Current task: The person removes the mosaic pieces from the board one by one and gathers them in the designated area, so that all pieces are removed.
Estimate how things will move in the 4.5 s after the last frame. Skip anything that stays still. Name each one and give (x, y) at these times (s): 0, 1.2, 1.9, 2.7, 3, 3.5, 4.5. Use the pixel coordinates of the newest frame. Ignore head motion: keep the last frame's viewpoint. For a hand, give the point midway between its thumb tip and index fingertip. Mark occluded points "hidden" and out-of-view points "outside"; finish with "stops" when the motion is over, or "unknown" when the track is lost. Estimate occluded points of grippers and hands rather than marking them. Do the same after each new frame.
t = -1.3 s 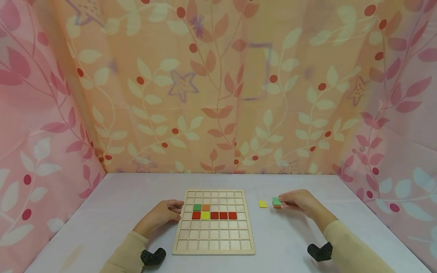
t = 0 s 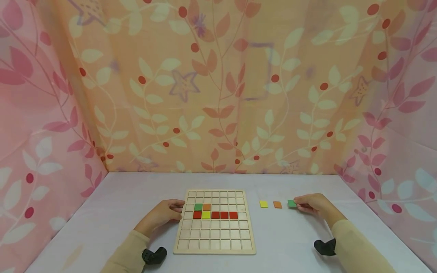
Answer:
right hand: (294, 202) (293, 199) (262, 199) (236, 203) (231, 203) (220, 203) (212, 204)

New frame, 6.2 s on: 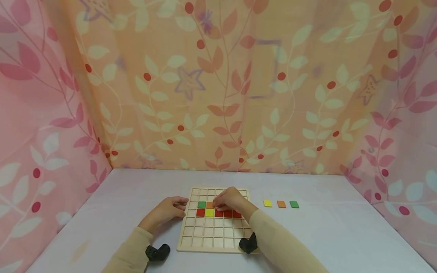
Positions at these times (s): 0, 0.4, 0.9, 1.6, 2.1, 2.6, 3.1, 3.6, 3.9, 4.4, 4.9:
orange square mosaic tile: (210, 205) (210, 205) (210, 205) (211, 204) (222, 203) (237, 206) (253, 206) (266, 206) (272, 205) (283, 204) (294, 205)
right hand: (211, 204) (212, 203) (210, 202) (212, 201) (222, 201) (239, 204) (253, 204) (268, 205) (274, 204) (285, 204) (295, 205)

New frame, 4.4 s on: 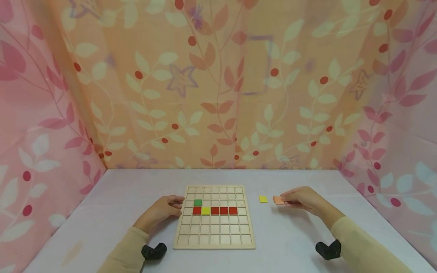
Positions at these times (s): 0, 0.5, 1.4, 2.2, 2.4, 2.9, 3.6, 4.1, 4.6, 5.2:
orange square mosaic tile: (278, 199) (289, 200) (303, 199) stops
right hand: (281, 199) (290, 200) (305, 197) (305, 196) (303, 191) (262, 192) (228, 193) (216, 196) (208, 198) (200, 201)

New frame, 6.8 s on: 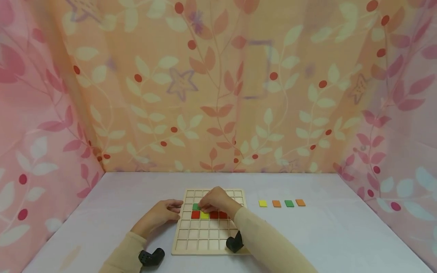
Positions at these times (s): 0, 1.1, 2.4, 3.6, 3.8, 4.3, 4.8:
green square mosaic tile: (196, 207) (196, 206) (214, 207) (238, 205) (239, 207) (245, 205) (248, 203)
right hand: (197, 206) (196, 204) (214, 204) (239, 202) (241, 204) (246, 202) (250, 201)

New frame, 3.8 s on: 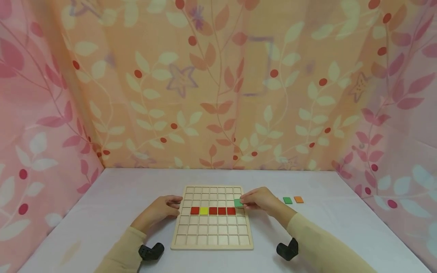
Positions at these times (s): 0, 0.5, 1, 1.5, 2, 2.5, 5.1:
green square mosaic tile: (238, 203) (244, 201) (247, 199) (259, 199) (274, 193) (285, 194) hidden
right hand: (239, 200) (245, 199) (249, 197) (261, 197) (276, 193) (286, 194) unknown

